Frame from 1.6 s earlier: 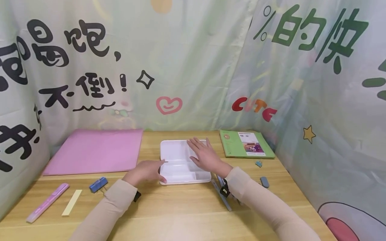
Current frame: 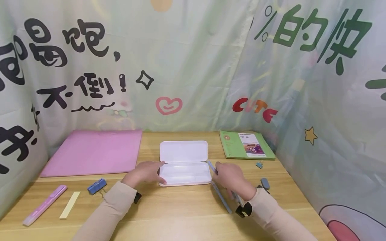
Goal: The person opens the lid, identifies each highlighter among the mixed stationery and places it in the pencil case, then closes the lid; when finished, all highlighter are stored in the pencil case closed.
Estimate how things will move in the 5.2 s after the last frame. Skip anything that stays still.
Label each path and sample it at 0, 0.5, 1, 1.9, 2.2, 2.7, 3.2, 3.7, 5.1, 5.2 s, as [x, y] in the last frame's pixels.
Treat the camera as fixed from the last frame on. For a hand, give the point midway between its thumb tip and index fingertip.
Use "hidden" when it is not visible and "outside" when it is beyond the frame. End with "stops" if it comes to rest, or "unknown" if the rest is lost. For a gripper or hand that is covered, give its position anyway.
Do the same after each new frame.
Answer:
light blue highlighter: [217, 172] [195, 166] [187, 171] stops
gray-blue highlighter: [222, 197] [222, 197] [222, 197] [222, 197] [222, 197] [222, 197] [221, 198] [218, 184] [188, 171] [188, 171]
right hand: [220, 175] [203, 167] [194, 170] [200, 172] [214, 177] [221, 184] [219, 189] [215, 178] [188, 172] [189, 172]

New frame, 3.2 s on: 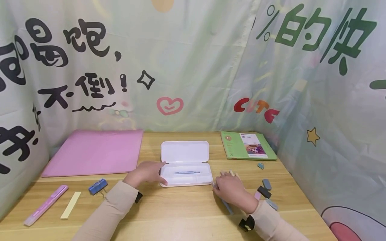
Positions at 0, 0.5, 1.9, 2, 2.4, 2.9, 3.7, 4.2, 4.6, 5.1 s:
gray-blue highlighter: [223, 199] [220, 184] [189, 172] [189, 172] [188, 171] stops
pink highlighter: hidden hidden hidden hidden hidden hidden [227, 185] [218, 175] [199, 170] [188, 172]
right hand: [220, 190] [217, 179] [189, 172] [190, 172] [195, 170] [225, 179] [230, 184] [225, 178] [205, 173] [194, 170]

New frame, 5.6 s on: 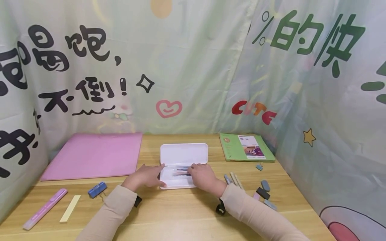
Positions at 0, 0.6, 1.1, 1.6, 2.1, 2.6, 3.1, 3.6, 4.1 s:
light blue highlighter: [229, 182] [229, 182] [229, 182] [231, 185] [228, 183] [215, 176] [195, 168] [185, 174] [184, 174]
right hand: [195, 174] [210, 175] [232, 185] [233, 186] [232, 185] [220, 178] [200, 174] [192, 172] [192, 172]

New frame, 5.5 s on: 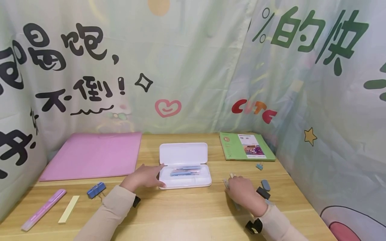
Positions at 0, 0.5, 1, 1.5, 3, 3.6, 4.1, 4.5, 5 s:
gray highlighter: [231, 191] [230, 191] [216, 178] [194, 169] [186, 169] stops
pale yellow highlighter: hidden hidden hidden [234, 182] hidden [235, 184] [233, 187] [231, 184] [213, 173]
right hand: [232, 191] [232, 191] [219, 179] [201, 170] [215, 173] [239, 186] [239, 189] [236, 187] [217, 175]

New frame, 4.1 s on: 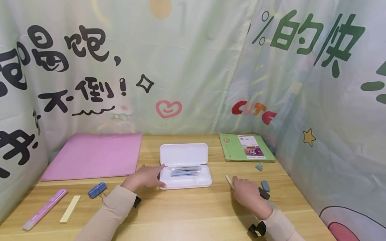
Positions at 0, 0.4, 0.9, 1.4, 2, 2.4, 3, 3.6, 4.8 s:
pale yellow highlighter: [233, 187] [232, 184] [213, 173] [194, 169] [185, 174] stops
pale orange highlighter: [240, 184] [240, 184] [240, 184] [240, 184] [240, 184] [240, 184] [240, 185] [240, 187] [205, 168]
right hand: [239, 189] [236, 187] [217, 175] [201, 172] [193, 174] [198, 173] [226, 178] [241, 185] [210, 170]

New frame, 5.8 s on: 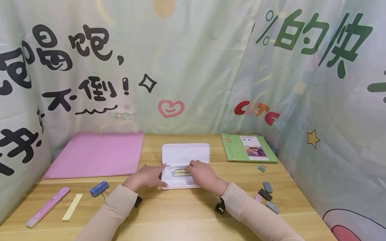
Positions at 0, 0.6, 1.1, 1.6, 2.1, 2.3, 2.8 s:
right hand: [193, 171] [209, 141] [203, 146] [200, 139] [197, 156] [198, 167] [202, 178]

